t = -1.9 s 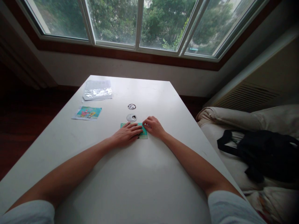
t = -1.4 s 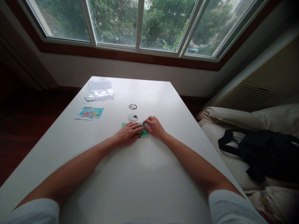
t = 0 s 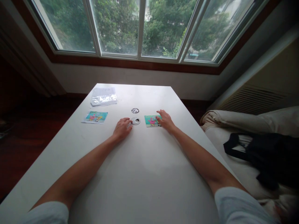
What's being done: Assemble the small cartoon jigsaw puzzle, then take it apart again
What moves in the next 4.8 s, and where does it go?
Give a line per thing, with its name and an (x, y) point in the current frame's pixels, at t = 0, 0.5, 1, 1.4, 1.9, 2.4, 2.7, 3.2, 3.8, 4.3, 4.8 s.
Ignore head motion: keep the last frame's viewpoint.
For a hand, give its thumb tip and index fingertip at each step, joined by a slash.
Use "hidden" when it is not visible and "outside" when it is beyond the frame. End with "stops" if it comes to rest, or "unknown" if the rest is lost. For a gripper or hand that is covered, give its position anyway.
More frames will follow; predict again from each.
left hand: (131, 126)/(133, 123) (131, 126)/(133, 123) (131, 126)/(133, 123) (131, 126)/(133, 123) (131, 126)/(133, 123) (131, 126)/(133, 123) (132, 126)/(133, 123) (131, 128)/(131, 121) (133, 138)/(133, 125) unknown
right hand: (157, 117)/(156, 113) (146, 119)/(151, 113) (146, 119)/(152, 112) (145, 119)/(151, 113) (146, 118)/(151, 112) (146, 118)/(152, 112) (146, 119)/(151, 112) (144, 121)/(146, 114) (137, 144)/(138, 130) unknown

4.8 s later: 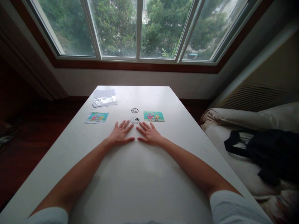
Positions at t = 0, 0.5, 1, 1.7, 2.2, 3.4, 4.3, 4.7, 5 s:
small teal cartoon jigsaw puzzle: (154, 116) (154, 116) (152, 116) (154, 119) (152, 124) (126, 123) (122, 123) (119, 122) (117, 122)
left hand: (134, 139)/(134, 124) (133, 134)/(133, 123) (128, 133)/(128, 122) (129, 133)/(129, 124) unknown

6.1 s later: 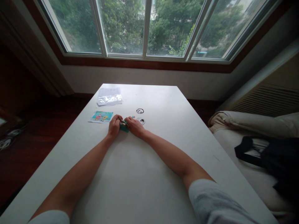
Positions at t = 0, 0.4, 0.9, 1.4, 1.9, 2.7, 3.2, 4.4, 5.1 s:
small teal cartoon jigsaw puzzle: (124, 126) (127, 125) (127, 126) (129, 126) (130, 124) (129, 124) (129, 124) (125, 127) (124, 127)
left hand: (119, 121)/(122, 120) (122, 121)/(125, 119) (122, 123)/(124, 119) (133, 132)/(129, 120) (131, 128)/(129, 123) (129, 127)/(126, 124) (127, 125)/(126, 121) (122, 119)/(123, 119) (121, 122)/(123, 120)
right hand: (127, 125)/(125, 123) (130, 123)/(126, 119) (130, 121)/(126, 118) (135, 116)/(132, 116) (135, 116)/(133, 116) (134, 117)/(132, 117) (134, 117)/(132, 117) (129, 123)/(126, 122) (128, 122)/(124, 121)

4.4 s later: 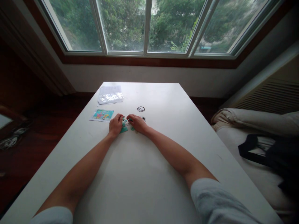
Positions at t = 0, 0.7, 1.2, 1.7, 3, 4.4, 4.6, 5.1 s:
left hand: (123, 117)/(124, 117) (121, 120)/(123, 118) (120, 133)/(120, 125) (121, 127)/(121, 125) (123, 119)/(122, 120) (126, 124)/(125, 120) (124, 122)/(124, 122) (121, 121)/(122, 120)
right hand: (129, 121)/(127, 120) (129, 120)/(125, 120) (132, 122)/(126, 121) (132, 123)/(126, 125) (128, 121)/(126, 119) (124, 114)/(125, 114) (127, 115)/(126, 115) (128, 117)/(127, 116)

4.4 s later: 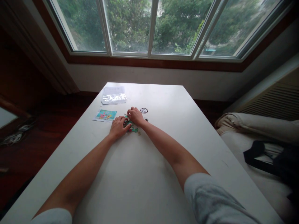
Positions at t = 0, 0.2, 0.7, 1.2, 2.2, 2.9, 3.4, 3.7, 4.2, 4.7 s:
small teal cartoon jigsaw puzzle: (130, 126) (131, 125) (130, 126) (130, 127) (130, 127) (129, 128) (129, 128) (127, 129) (123, 129) (122, 129)
left hand: (130, 124)/(129, 120) (127, 123)/(127, 122) (125, 121)/(125, 121) (127, 122)/(127, 119) (126, 123)/(126, 120) (128, 124)/(126, 122) (127, 123)/(124, 126) (123, 119)/(123, 121) (119, 115)/(121, 119) (121, 116)/(120, 119)
right hand: (128, 114)/(128, 115) (130, 115)/(129, 116) (131, 118)/(130, 117) (130, 120)/(131, 119) (133, 119)/(132, 118) (132, 127)/(132, 124) (131, 129)/(132, 124) (127, 142)/(127, 131) (127, 137)/(126, 131) (127, 132)/(125, 128)

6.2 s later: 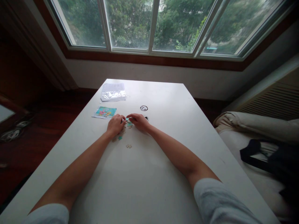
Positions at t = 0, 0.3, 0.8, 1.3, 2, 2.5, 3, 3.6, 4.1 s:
left hand: (125, 121)/(125, 120) (124, 119)/(125, 120) (126, 119)/(124, 121) (116, 108)/(121, 116) (113, 110)/(120, 115) (112, 109)/(118, 115) (121, 122)/(120, 122) (120, 130)/(122, 128) (119, 123)/(123, 124)
right hand: (130, 119)/(127, 119) (131, 118)/(130, 117) (131, 120)/(130, 121) (127, 124)/(126, 123) (122, 128)/(122, 128) (122, 135)/(123, 131) (128, 123)/(127, 124) (126, 129)/(125, 119) (128, 123)/(126, 122)

